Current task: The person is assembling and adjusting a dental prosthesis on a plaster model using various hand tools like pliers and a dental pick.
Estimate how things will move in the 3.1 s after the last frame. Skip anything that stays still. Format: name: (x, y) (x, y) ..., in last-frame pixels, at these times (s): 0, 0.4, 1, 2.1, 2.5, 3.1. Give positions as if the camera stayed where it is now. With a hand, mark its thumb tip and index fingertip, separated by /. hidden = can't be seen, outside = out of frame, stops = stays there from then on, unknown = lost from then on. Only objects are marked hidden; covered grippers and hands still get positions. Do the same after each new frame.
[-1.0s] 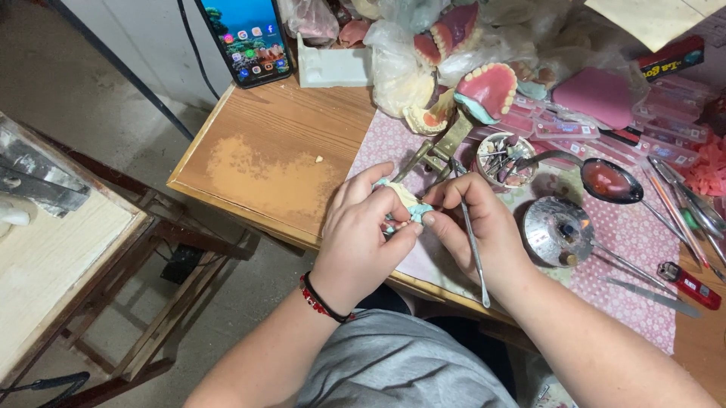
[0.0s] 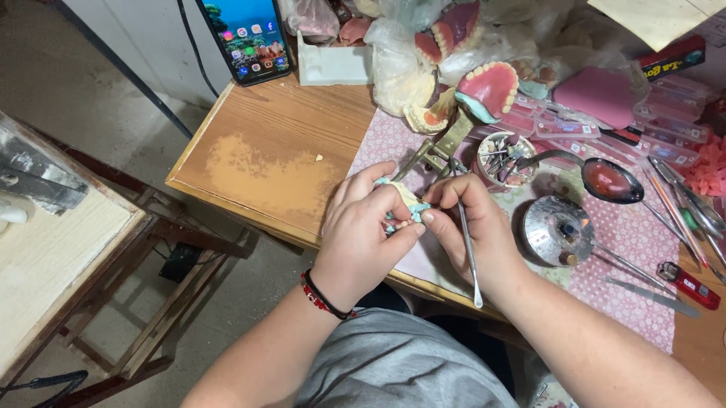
metal dental wax spatula: (467, 238) (474, 234) (470, 235) (479, 237) (484, 238) (630, 245)
left hand: (418, 229)/(400, 224) (416, 236)/(401, 223) (413, 230)/(400, 224) (414, 238)/(403, 212) (422, 241)/(404, 227) (305, 182)/(308, 164)
right hand: (426, 214)/(448, 209) (429, 211)/(448, 207) (425, 216)/(446, 209) (439, 206)/(452, 208) (440, 205)/(456, 206) (597, 224)/(558, 159)

